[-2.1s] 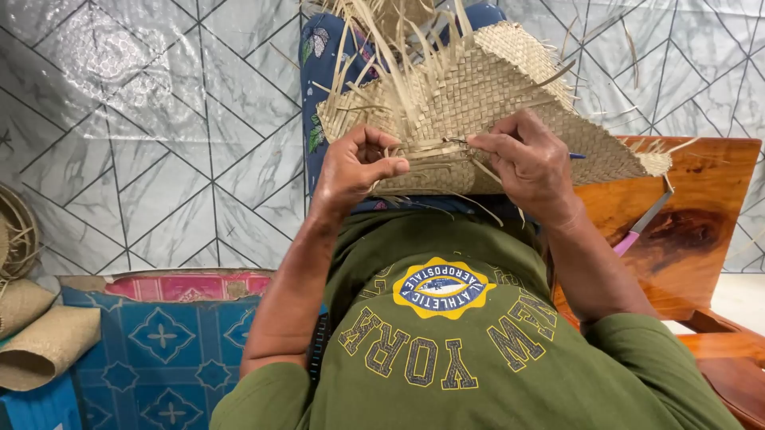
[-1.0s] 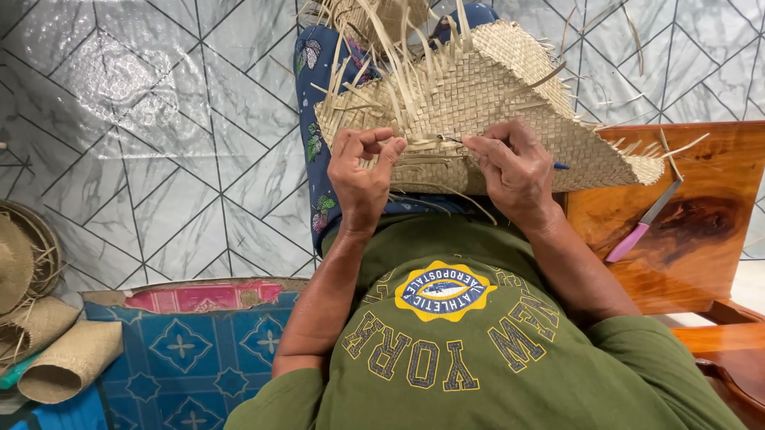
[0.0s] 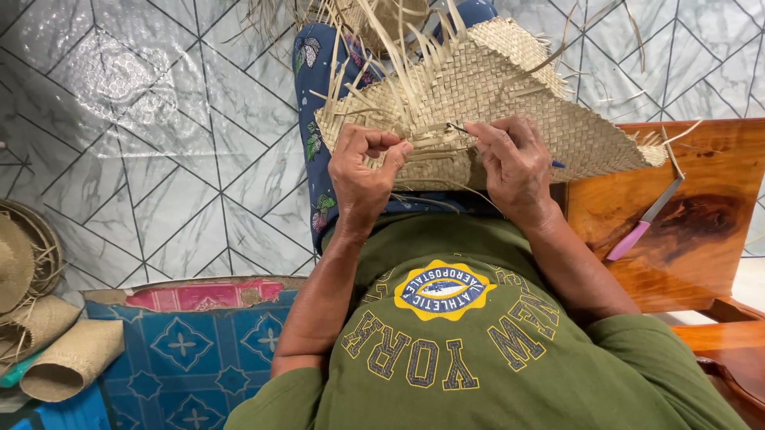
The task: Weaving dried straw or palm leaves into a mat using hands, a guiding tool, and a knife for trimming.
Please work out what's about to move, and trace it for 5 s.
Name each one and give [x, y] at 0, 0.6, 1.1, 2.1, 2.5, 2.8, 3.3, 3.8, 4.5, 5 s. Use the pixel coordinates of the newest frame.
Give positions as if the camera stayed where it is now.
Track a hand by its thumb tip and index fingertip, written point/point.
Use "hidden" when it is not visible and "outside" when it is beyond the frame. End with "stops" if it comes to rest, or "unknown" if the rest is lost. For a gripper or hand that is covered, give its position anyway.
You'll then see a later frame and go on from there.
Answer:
thin weaving tool with blue end: [508, 146] [513, 140] [501, 144] [471, 133] [463, 134] [461, 134] [464, 134] [469, 132] [478, 130] [497, 123]
left hand: [409, 141]/[395, 140] [370, 147]/[379, 139] [396, 160]/[397, 148] [399, 178]/[396, 173] [394, 190]/[389, 176] [404, 180]/[384, 174] [405, 174]/[389, 173] [414, 175]/[397, 154] [399, 149]/[386, 128] [400, 155]/[392, 136]
right hand: [480, 136]/[465, 123] [490, 130]/[473, 117] [469, 141]/[460, 127] [431, 143]/[447, 143] [425, 152]/[437, 147] [424, 150]/[437, 148] [426, 144]/[439, 143] [427, 138]/[444, 139] [435, 133]/[450, 136] [458, 122]/[470, 129]

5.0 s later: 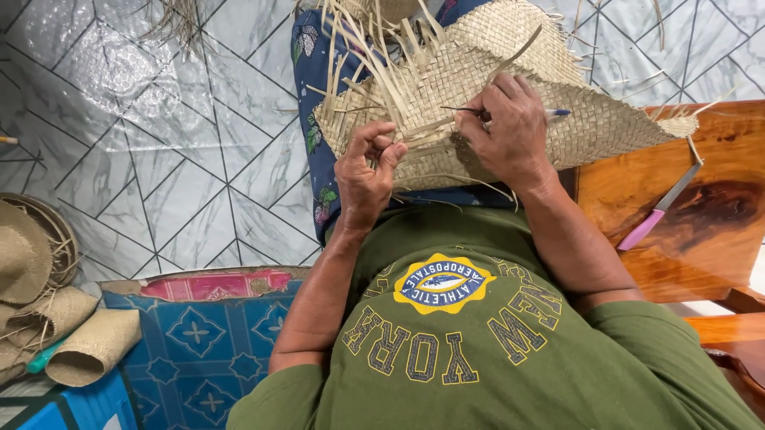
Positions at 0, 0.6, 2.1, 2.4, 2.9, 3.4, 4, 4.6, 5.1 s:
thin weaving tool with blue end: [504, 111] [512, 118] [496, 124] [484, 124] [475, 127] [487, 113] [467, 113] [476, 111] [478, 109]
left hand: [402, 147]/[393, 127] [394, 145]/[390, 144] [397, 147]/[398, 137] [400, 144]/[402, 137] [409, 149]/[403, 128] [407, 148]/[401, 145] [405, 149]/[399, 150] [415, 142]/[419, 143] [416, 146]/[415, 141]
right hand: [463, 111]/[476, 118] [467, 122]/[481, 125] [437, 131]/[449, 135] [433, 129]/[447, 134] [430, 126]/[439, 129] [429, 128]/[456, 126] [434, 132]/[443, 134] [443, 132]/[452, 136] [439, 142]/[452, 140]

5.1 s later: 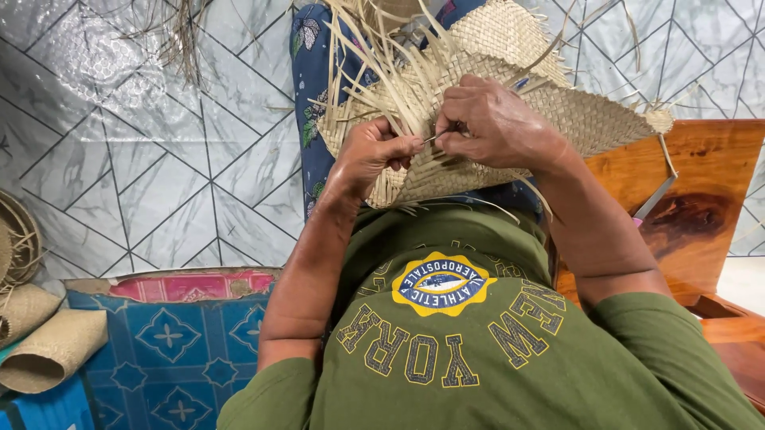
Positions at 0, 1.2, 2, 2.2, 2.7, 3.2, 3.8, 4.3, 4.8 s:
woven straw mat: [484, 96] [481, 93] [478, 89] [474, 89] [472, 92] [461, 102] [463, 97] [472, 100] [472, 112]
thin weaving tool with blue end: [478, 111] [484, 109] [486, 118] [490, 124] [492, 117] [505, 126] [490, 125] [519, 112] [602, 145]
left hand: [416, 146]/[414, 142] [407, 149]/[406, 143] [407, 138]/[408, 144] [410, 134]/[407, 144] [417, 151]/[410, 135] [388, 129]/[404, 127] [425, 148]/[416, 122] [422, 144]/[415, 154] [408, 153]/[396, 167]
right hand: [439, 142]/[452, 141] [442, 119]/[452, 120] [446, 125]/[457, 130] [448, 128]/[456, 135] [450, 121]/[459, 125] [442, 127]/[459, 135] [441, 136]/[448, 139] [470, 114]/[475, 124] [542, 129]/[566, 119]

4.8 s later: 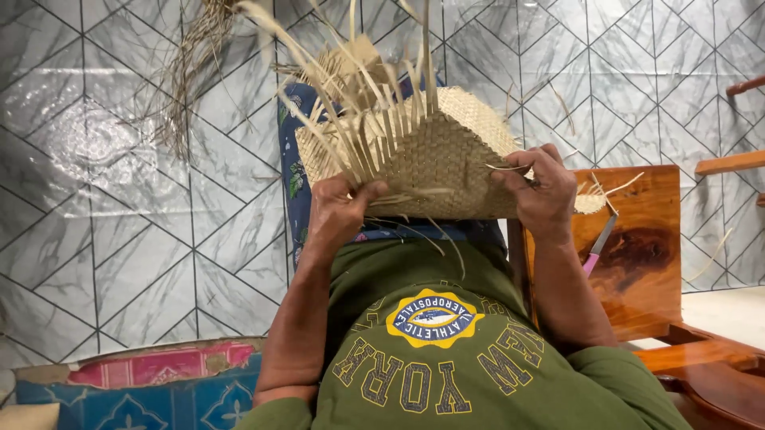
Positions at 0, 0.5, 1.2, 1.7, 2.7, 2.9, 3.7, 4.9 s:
woven straw mat: [436, 158] [441, 158] [433, 158] [480, 183] [430, 158] [426, 158] [439, 164] [418, 172]
thin weaving tool with blue end: [535, 180] [548, 176] [569, 170] [532, 158] [480, 143] [503, 140] hidden hidden
knife with pink handle: [595, 252] [595, 252] [595, 252] [595, 252] [595, 252] [595, 252] [595, 252] [433, 191]
left hand: [388, 188]/[378, 201] [382, 181]/[375, 190] [403, 201]/[386, 205] [375, 175]/[362, 155] [367, 189]/[357, 175] [369, 188]/[357, 167] [371, 174]/[372, 170] [382, 178]/[381, 162]
right hand: [491, 171]/[507, 163] [472, 170]/[478, 165] [516, 155]/[534, 153] [437, 286]/[431, 287] [442, 151]/[450, 144] [455, 135]/[462, 125] [643, 196]/[662, 206] [430, 194]/[407, 150]

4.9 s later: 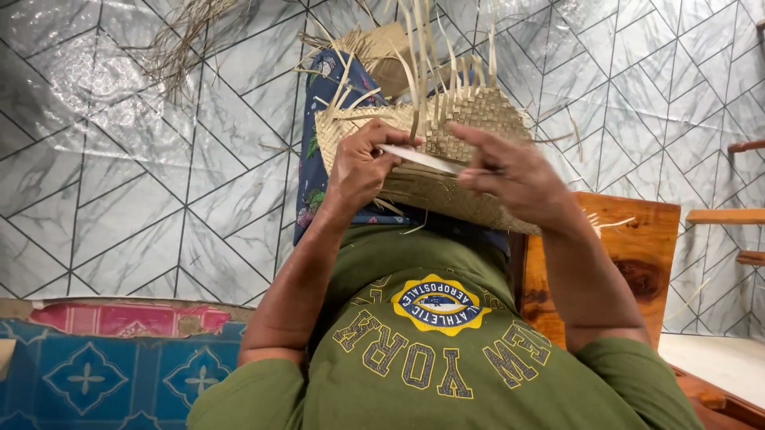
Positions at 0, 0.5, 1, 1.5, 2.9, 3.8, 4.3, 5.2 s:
woven straw mat: [448, 153] [447, 154] [459, 156] [461, 153] [458, 154] [467, 154] [471, 155] [473, 149]
knife with pink handle: [461, 172] [428, 150] [473, 87] [438, 156] [430, 146] [607, 231] [593, 239] [593, 239]
left hand: [411, 153]/[414, 137] [410, 147]/[412, 153] [417, 152]/[418, 152] [408, 144]/[405, 142] [417, 147]/[416, 145] [410, 181]/[406, 151] [407, 171]/[409, 157] [417, 164]/[423, 158]
right hand: [461, 173]/[447, 125] [426, 157]/[412, 135] [485, 100]/[477, 80] [437, 163]/[426, 123] [428, 153]/[417, 123] [597, 246]/[609, 243] [694, 233]/[706, 224] [472, 158]/[456, 153]

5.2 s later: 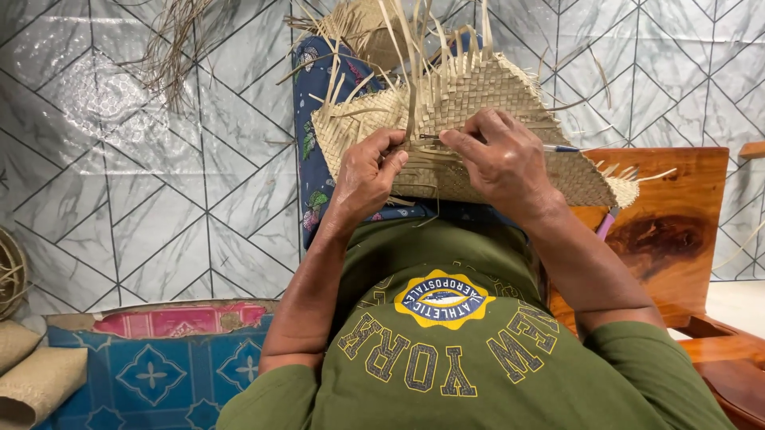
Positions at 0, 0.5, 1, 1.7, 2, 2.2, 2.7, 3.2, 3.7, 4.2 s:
thin weaving tool with blue end: [501, 143] [504, 141] [502, 140] [490, 137] [489, 132] [487, 133] [484, 136] hidden hidden hidden
left hand: [404, 150]/[410, 143] [408, 147]/[408, 155] [411, 147]/[408, 149] [410, 152]/[401, 159] [408, 141]/[405, 148] [414, 147]/[408, 153] [413, 150]/[409, 148] [420, 153]/[406, 128] [410, 129]/[392, 114] [389, 149]/[398, 144]
right hand: [465, 135]/[445, 133] [458, 138]/[442, 142] [466, 135]/[449, 136] [455, 134]/[445, 143] [454, 133]/[434, 137] [458, 128]/[437, 137] [443, 141]/[435, 140] [431, 149]/[432, 146] [427, 149]/[429, 148] [433, 145]/[435, 140]

